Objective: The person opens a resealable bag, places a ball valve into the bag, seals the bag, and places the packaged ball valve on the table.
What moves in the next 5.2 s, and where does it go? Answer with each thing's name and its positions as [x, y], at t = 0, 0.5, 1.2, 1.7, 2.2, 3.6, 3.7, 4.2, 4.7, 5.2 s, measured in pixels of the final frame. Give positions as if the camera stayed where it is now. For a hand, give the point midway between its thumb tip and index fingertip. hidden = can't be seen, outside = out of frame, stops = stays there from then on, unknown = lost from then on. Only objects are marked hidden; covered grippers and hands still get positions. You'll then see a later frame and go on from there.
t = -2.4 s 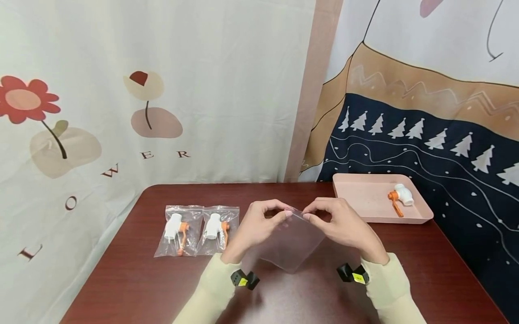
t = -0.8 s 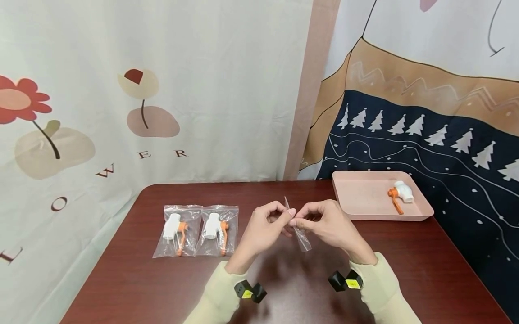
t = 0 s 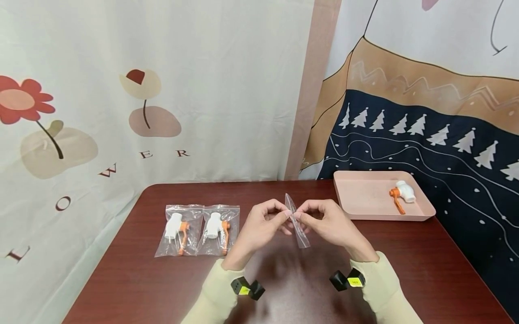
clear resealable plastic bag: [298, 225] [297, 226] [292, 224] [289, 223] [288, 225] [289, 226] [289, 226] [285, 226] [281, 223] [280, 222]
left hand: [285, 215] [291, 218] [285, 220] [280, 224] [257, 224] [278, 218] [278, 214] [271, 205] [266, 203] [265, 204]
right hand: [287, 219] [289, 222] [290, 219] [293, 223] [306, 221] [309, 219] [307, 218] [297, 213] [316, 199] [352, 191]

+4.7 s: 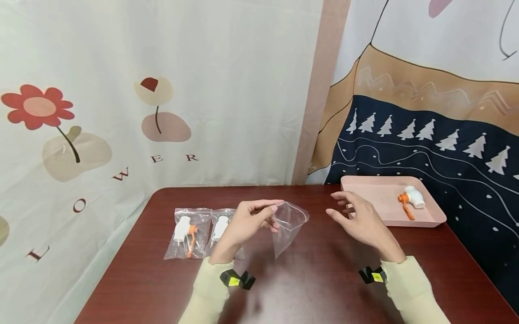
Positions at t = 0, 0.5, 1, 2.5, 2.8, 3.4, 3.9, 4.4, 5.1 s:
white ball valve with orange handle: [412, 199] [412, 199] [412, 199] [409, 197] [405, 197] [395, 194] [390, 194] [380, 188] [357, 184]
right hand: [324, 203] [360, 195] [390, 193] [402, 206] [398, 202] [388, 194] [381, 192] [377, 185] [354, 181]

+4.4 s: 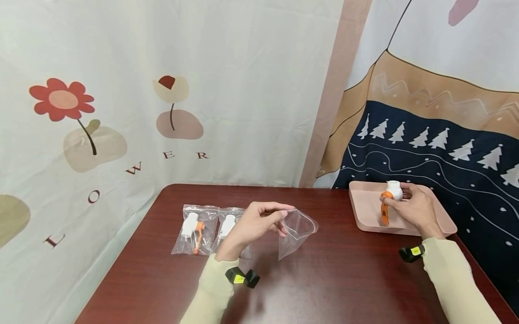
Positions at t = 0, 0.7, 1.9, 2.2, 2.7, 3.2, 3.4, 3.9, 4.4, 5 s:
white ball valve with orange handle: [392, 193] [370, 187] [328, 198] [319, 202] [309, 211] [304, 216] [302, 217] [300, 216] stops
right hand: [387, 192] [364, 186] [322, 199] [314, 205] [304, 213] [299, 219] [296, 221] [292, 220] stops

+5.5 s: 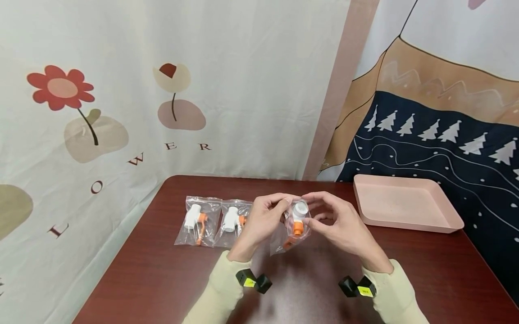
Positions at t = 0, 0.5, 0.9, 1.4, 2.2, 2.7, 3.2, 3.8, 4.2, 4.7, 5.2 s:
clear resealable plastic bag: [293, 229] [302, 238] [297, 239] [294, 247] [312, 234] [310, 230] [305, 225] [304, 226] [299, 227] [301, 234] [303, 233]
white ball valve with orange handle: [299, 219] [304, 232] [298, 233] [300, 245] [321, 239] [314, 237] [309, 233] [308, 233] [302, 231] [307, 241] [307, 240]
left hand: [290, 200] [298, 212] [297, 215] [301, 221] [298, 224] [288, 217] [282, 205] [283, 207] [291, 209] [301, 215] [302, 216]
right hand: [297, 211] [310, 213] [307, 221] [305, 235] [320, 221] [324, 221] [324, 217] [325, 217] [321, 213] [302, 218] [302, 219]

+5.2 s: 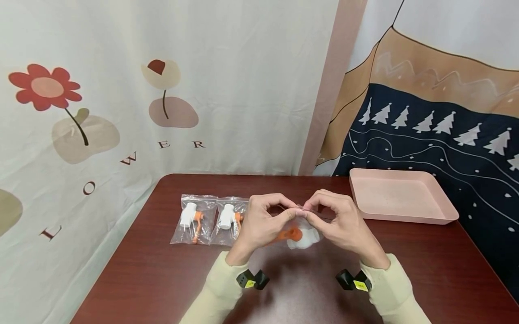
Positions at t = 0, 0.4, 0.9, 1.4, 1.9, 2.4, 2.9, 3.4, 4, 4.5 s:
clear resealable plastic bag: [297, 230] [295, 230] [298, 230] [295, 228] [294, 229] [292, 225] [292, 224] [292, 221] [291, 218] [297, 235]
white ball valve with orange handle: [302, 237] [299, 236] [302, 237] [299, 235] [300, 236] [298, 233] [298, 232] [297, 230] [294, 227] [300, 242]
left hand: [296, 213] [293, 212] [297, 215] [293, 211] [295, 214] [289, 207] [286, 205] [283, 202] [279, 198] [298, 210]
right hand: [296, 216] [298, 217] [298, 217] [301, 216] [299, 217] [304, 214] [307, 212] [311, 211] [319, 209] [296, 218]

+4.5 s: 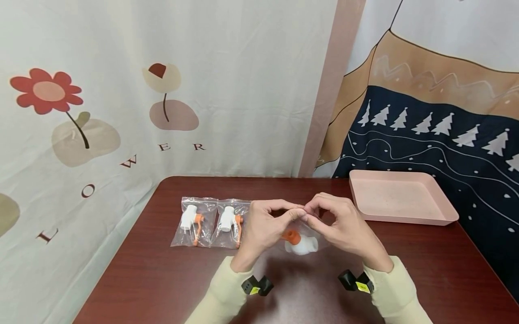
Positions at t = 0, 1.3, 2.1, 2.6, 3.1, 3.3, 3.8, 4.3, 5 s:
clear resealable plastic bag: [297, 236] [287, 220] [284, 220] [285, 217] [294, 218] [296, 213] [285, 216] [277, 222] [274, 222]
white ball valve with orange handle: [300, 243] [288, 230] [286, 228] [294, 228] [301, 230] [301, 222] [291, 221] [283, 226] [278, 225]
left hand: [298, 212] [273, 197] [275, 197] [271, 193] [274, 214] [275, 227] [268, 228] [260, 234] [252, 231]
right hand: [297, 220] [309, 217] [309, 209] [299, 208] [301, 202] [300, 194] [287, 197] [277, 206] [278, 206]

